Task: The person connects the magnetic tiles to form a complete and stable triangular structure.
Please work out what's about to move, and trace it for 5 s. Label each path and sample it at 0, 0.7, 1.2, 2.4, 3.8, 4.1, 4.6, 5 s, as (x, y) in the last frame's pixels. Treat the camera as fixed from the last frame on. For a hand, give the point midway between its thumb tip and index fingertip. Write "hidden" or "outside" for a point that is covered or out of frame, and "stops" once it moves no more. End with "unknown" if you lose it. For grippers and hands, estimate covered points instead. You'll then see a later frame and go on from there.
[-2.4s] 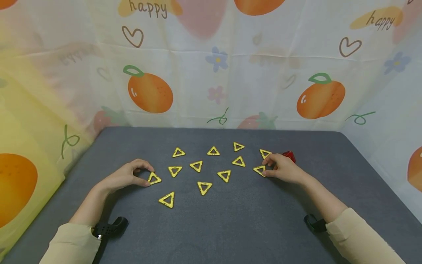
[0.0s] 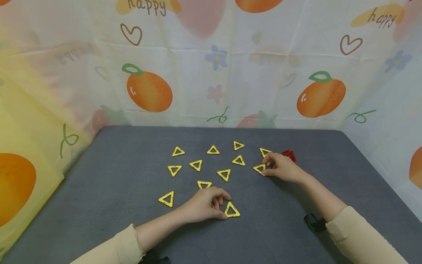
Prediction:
yellow and red triangular magnetic tile: (260, 169) (253, 174) (241, 196) (236, 205) stops
left hand: (226, 209) (226, 210) (226, 210) (225, 211) (210, 195) (189, 186) (166, 188) (166, 194)
right hand: (258, 168) (249, 173) (237, 195) (231, 207) (228, 209) stops

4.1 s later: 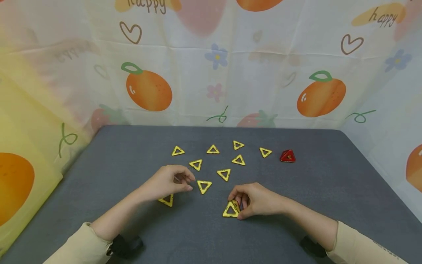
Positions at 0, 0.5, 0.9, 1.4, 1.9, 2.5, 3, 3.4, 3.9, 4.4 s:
yellow and red triangular magnetic tile: (167, 200) (167, 200) (167, 200) (167, 200) (168, 199) (167, 194) (169, 184) (189, 186) (212, 195) (223, 199)
left hand: (189, 186) (166, 188) (166, 194) (167, 194) (167, 195) (165, 193) (169, 182) (187, 187) (211, 198) (221, 201)

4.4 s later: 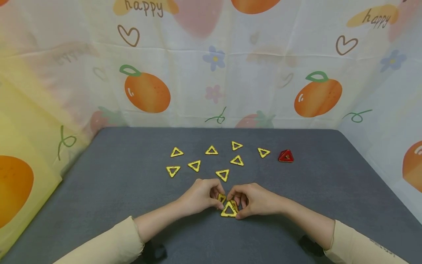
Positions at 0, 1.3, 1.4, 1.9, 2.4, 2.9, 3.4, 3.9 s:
yellow and red triangular magnetic tile: (222, 199) (225, 205) stops
left hand: (220, 202) (222, 207) (222, 207) (223, 208) (222, 209) (217, 199) (186, 165) (168, 166)

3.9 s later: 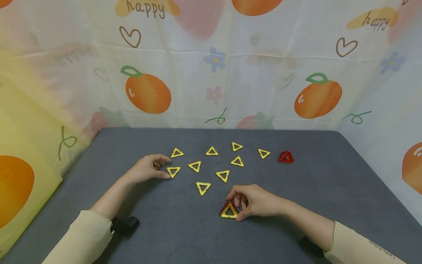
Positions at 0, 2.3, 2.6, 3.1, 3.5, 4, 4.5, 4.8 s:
yellow and red triangular magnetic tile: (173, 172) (171, 164) (176, 165) (195, 175) (209, 187) (226, 204) (230, 208) (230, 209)
left hand: (168, 167) (166, 161) (173, 164) (194, 179) (208, 189) (221, 202) (224, 208) (224, 210)

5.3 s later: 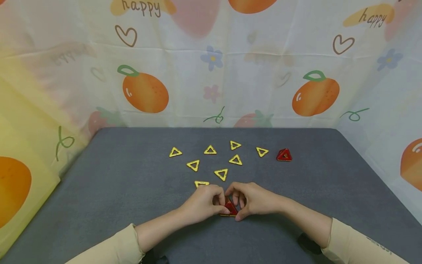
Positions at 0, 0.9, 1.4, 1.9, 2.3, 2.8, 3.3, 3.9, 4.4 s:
yellow and red triangular magnetic tile: hidden hidden hidden hidden hidden (253, 183) (283, 173) (292, 173) (293, 173)
yellow and red triangular magnetic tile: (233, 207) (231, 206) (231, 206) (232, 206) (233, 205) (255, 179) (286, 170) (294, 169) (295, 169)
yellow and red triangular magnetic tile: hidden (226, 206) (226, 206) (226, 206) (227, 205) (249, 178) (280, 169) (289, 168) (290, 169)
yellow and red triangular magnetic tile: (229, 209) (229, 208) (228, 209) (230, 209) (231, 207) (254, 181) (285, 172) (293, 171) (293, 172)
left hand: (222, 209) (220, 212) (220, 212) (221, 213) (223, 209) (246, 184) (274, 170) (284, 174) (285, 176)
right hand: (226, 208) (229, 211) (230, 211) (230, 211) (231, 208) (254, 185) (284, 176) (293, 173) (292, 174)

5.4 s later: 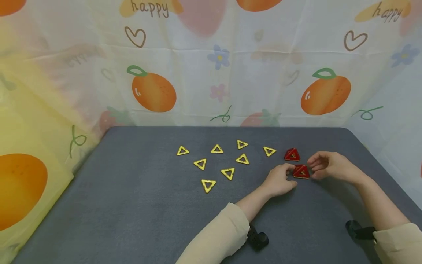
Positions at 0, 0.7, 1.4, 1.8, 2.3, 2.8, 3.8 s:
left hand: (291, 174) (269, 150) (216, 152) (207, 173) (206, 183) stops
right hand: (304, 169) (289, 142) (264, 149) (262, 147) (263, 147) (263, 151) (263, 154)

